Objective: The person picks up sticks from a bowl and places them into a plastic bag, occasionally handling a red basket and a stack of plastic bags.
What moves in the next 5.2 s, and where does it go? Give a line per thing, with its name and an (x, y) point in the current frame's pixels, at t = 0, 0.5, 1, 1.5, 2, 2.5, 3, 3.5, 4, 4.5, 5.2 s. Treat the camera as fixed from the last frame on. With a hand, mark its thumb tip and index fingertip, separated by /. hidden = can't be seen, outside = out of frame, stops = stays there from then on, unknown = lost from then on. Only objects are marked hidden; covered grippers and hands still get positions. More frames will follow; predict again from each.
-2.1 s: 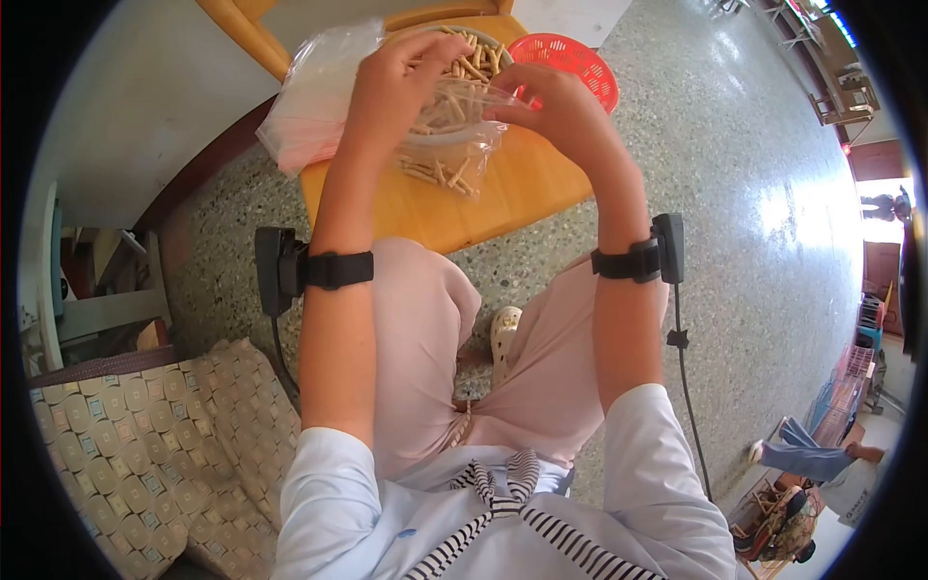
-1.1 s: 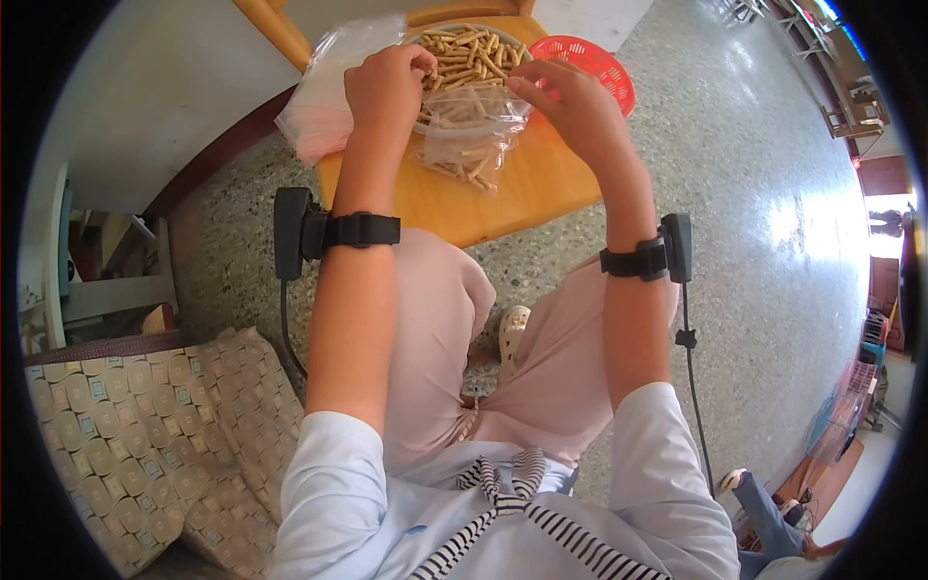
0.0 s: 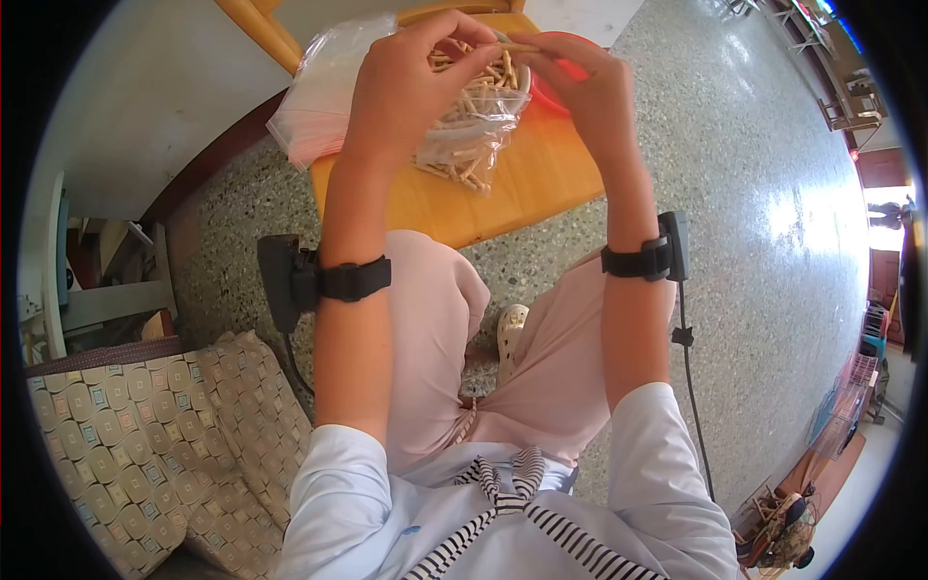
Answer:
left hand: (498, 60)/(489, 48) (501, 67)/(493, 51) (472, 60)/(466, 52) (466, 69)/(466, 60) (437, 86)/(439, 74) (453, 73)/(451, 64) (497, 69)/(501, 46) (505, 76)/(502, 59) (504, 74)/(496, 63) (501, 74)/(502, 55) (486, 61)/(488, 51)
right hand: (518, 64)/(516, 45) (504, 66)/(504, 47) (496, 102)/(501, 84) (501, 113)/(499, 101) (496, 113)/(495, 104) (498, 114)/(495, 106) (503, 72)/(505, 55) (503, 69)/(504, 50) (507, 71)/(506, 58) (508, 70)/(515, 54) (498, 116)/(498, 98)

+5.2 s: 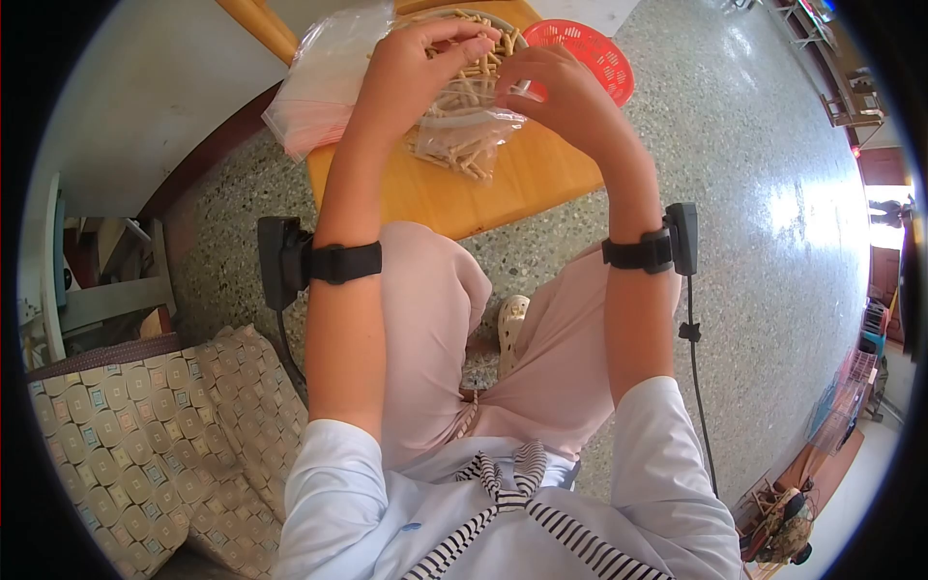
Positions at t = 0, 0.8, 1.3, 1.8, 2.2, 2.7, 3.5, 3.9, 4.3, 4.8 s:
short tan stick: hidden hidden hidden hidden (523, 63) (502, 45) (508, 32) hidden hidden hidden
left hand: (488, 46)/(491, 37) (434, 85)/(445, 63) (443, 93)/(450, 74) (493, 56)/(490, 43) (513, 73)/(519, 52) (491, 56)/(484, 38) (481, 37)/(481, 29) (487, 68)/(485, 60) (456, 50)/(460, 42) (449, 83)/(453, 67)
right hand: (501, 103)/(501, 85) (496, 95)/(500, 89) (490, 98)/(496, 92) (495, 73)/(501, 52) (498, 76)/(503, 60) (503, 57)/(500, 38) (510, 69)/(512, 50) (514, 106)/(514, 98) (512, 107)/(506, 99) (505, 120)/(498, 107)

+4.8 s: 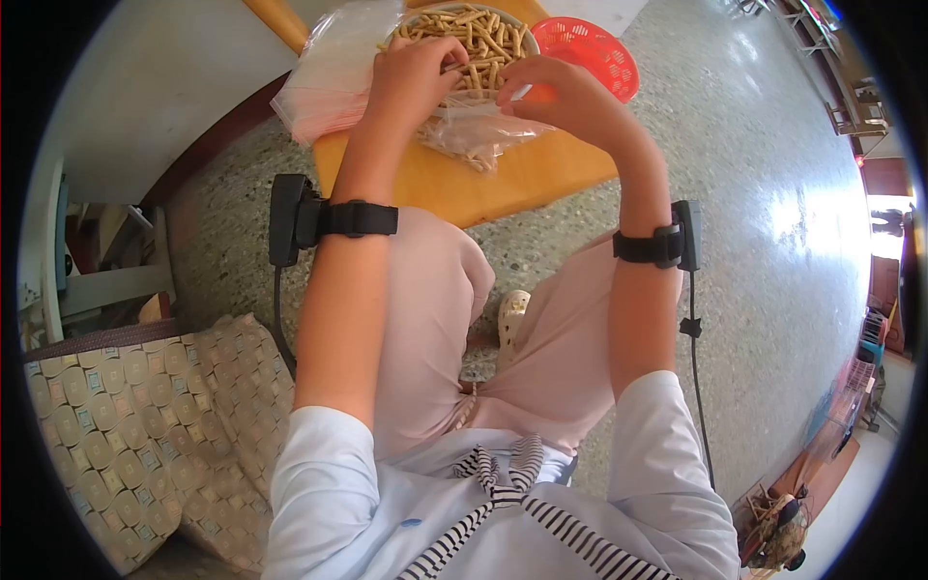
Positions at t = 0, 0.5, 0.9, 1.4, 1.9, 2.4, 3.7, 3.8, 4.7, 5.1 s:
short tan stick: hidden hidden (492, 48) (485, 38) (505, 41) (523, 51) hidden hidden hidden hidden
left hand: (456, 75)/(460, 59) (460, 67)/(460, 53) (479, 41)/(478, 28) (495, 56)/(492, 38) (503, 57)/(494, 44) (518, 65)/(513, 51) (506, 85)/(505, 76) (505, 86)/(504, 77) (442, 74)/(457, 64) (455, 77)/(457, 67)
right hand: (510, 112)/(503, 99) (498, 104)/(492, 92) (506, 58)/(522, 48) (495, 60)/(499, 38) (502, 53)/(513, 36) (507, 63)/(516, 51) (510, 119)/(512, 86) (511, 113)/(512, 91) (519, 83)/(516, 72) (521, 74)/(519, 66)

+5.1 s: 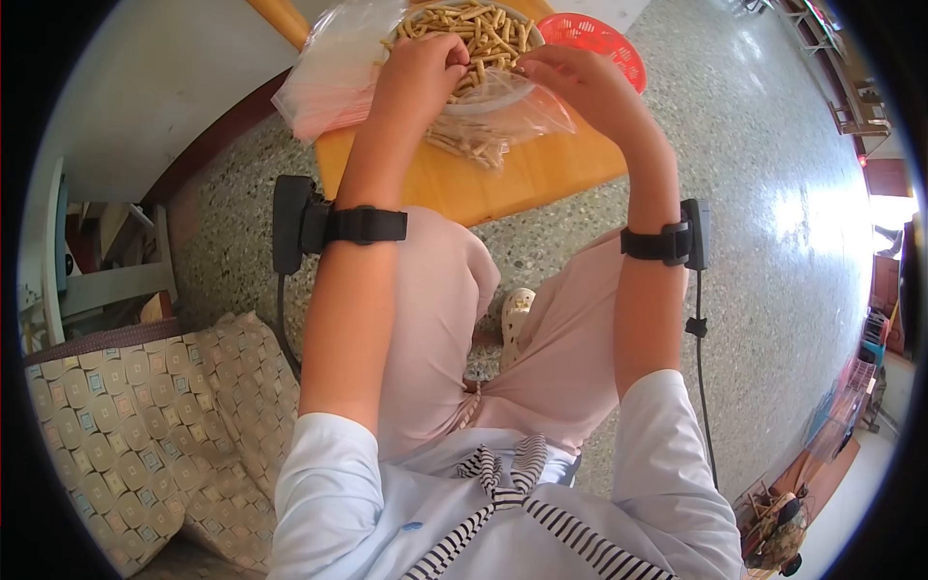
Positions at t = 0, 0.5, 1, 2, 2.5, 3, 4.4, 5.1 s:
clear zip bag with sticks: (496, 122) (496, 122) (496, 122) (496, 122) (496, 122) (503, 128) (516, 120) (516, 120)
short tan stick: hidden hidden hidden (518, 27) (541, 44) hidden hidden hidden
left hand: (460, 73)/(462, 64) (469, 64)/(464, 44) (469, 41)/(464, 20) (519, 44)/(505, 29) (530, 50)/(528, 32) (531, 91)/(529, 75) (454, 66)/(458, 52) (534, 59)/(519, 41)
right hand: (529, 72)/(526, 63) (533, 63)/(532, 57) (526, 65)/(529, 52) (528, 39)/(528, 22) (526, 57)/(531, 45) (541, 97)/(541, 95) (537, 61)/(535, 48) (539, 56)/(532, 33)

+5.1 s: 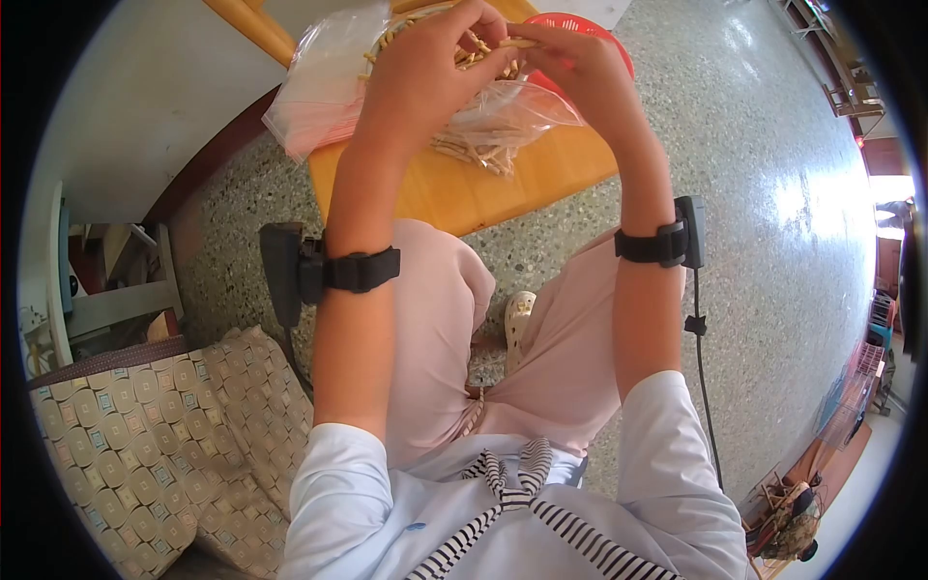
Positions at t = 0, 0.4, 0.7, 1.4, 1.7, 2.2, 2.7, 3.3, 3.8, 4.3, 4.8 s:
clear zip bag with sticks: (502, 126) (502, 126) (502, 126) (503, 129) (506, 130) (521, 129) (511, 128) (505, 128) (506, 129) (519, 100) (522, 106)
left hand: (515, 64)/(498, 46) (515, 61)/(498, 46) (506, 56)/(498, 37) (523, 69)/(516, 56) (532, 86)/(525, 71) (541, 101)/(537, 86) (545, 98)/(519, 89) (451, 71)/(448, 60) (467, 86)/(459, 70) (486, 79)/(483, 63) (514, 77)/(514, 66)
right hand: (520, 60)/(513, 37) (521, 57)/(515, 36) (512, 63)/(511, 47) (524, 87)/(523, 65) (536, 108)/(534, 87) (549, 86)/(545, 76) (533, 73)/(527, 66) (540, 37)/(523, 43) (532, 68)/(526, 61) (543, 40)/(536, 27) (540, 77)/(536, 54)

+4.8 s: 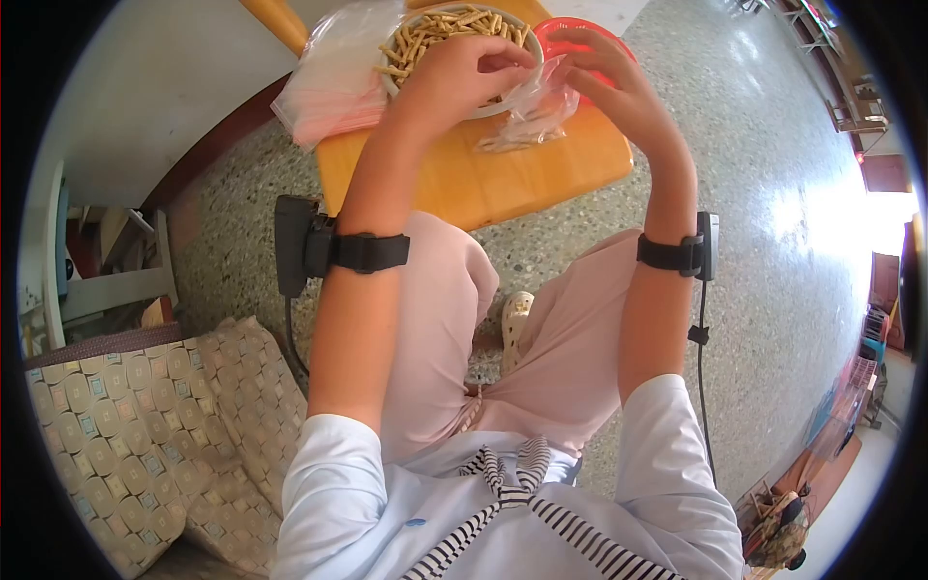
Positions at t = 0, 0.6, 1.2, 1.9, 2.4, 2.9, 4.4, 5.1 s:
clear zip bag with sticks: (535, 107) (521, 99) (542, 95) (527, 72) (522, 70) (524, 80) (526, 154) (513, 146)
left hand: (529, 78)/(529, 67) (500, 39)/(505, 41) (515, 61)/(519, 57) (486, 33)/(487, 36) (493, 20)/(516, 25) (497, 10)/(517, 21) (536, 130)/(544, 110) (515, 120)/(506, 96)
right hand: (554, 80)/(551, 57) (545, 68)/(557, 47) (578, 33)/(558, 38) (573, 21)/(569, 26) (563, 21)/(551, 27) (545, 30)/(536, 42) (551, 149)/(550, 111) (535, 131)/(538, 105)

